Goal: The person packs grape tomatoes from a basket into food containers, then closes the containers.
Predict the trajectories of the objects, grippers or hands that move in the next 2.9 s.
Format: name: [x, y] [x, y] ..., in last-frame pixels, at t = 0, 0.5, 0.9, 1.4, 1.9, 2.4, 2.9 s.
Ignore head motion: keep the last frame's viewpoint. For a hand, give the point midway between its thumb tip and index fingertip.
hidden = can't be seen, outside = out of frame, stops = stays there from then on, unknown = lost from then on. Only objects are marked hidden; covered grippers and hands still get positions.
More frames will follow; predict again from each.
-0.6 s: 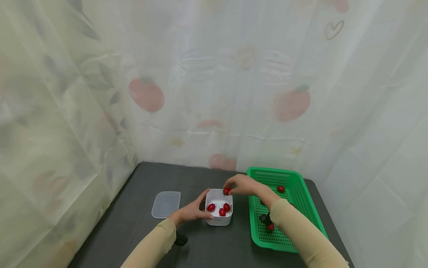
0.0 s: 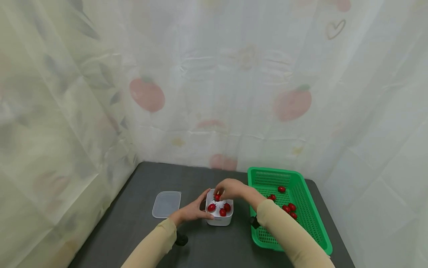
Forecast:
red grape tomato: [217, 198] [215, 203] [215, 208] [215, 214] stops
right hand: [212, 199] [211, 205] [212, 204] [222, 199] [236, 197] [250, 196] [258, 202]

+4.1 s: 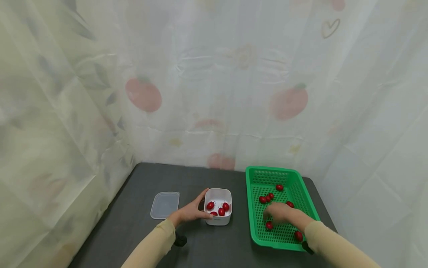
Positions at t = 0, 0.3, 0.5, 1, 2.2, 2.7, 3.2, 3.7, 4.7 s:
red grape tomato: [270, 226] [270, 226] [269, 227] [270, 228] [268, 210] [261, 195] [248, 191] [238, 191] [220, 195]
right hand: [264, 225] [265, 227] [265, 228] [266, 230] [263, 212] [256, 197] [242, 192] [233, 192] [214, 197]

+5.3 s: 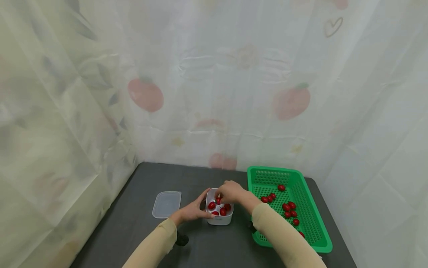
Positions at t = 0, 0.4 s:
red grape tomato: [219, 200] [219, 211]

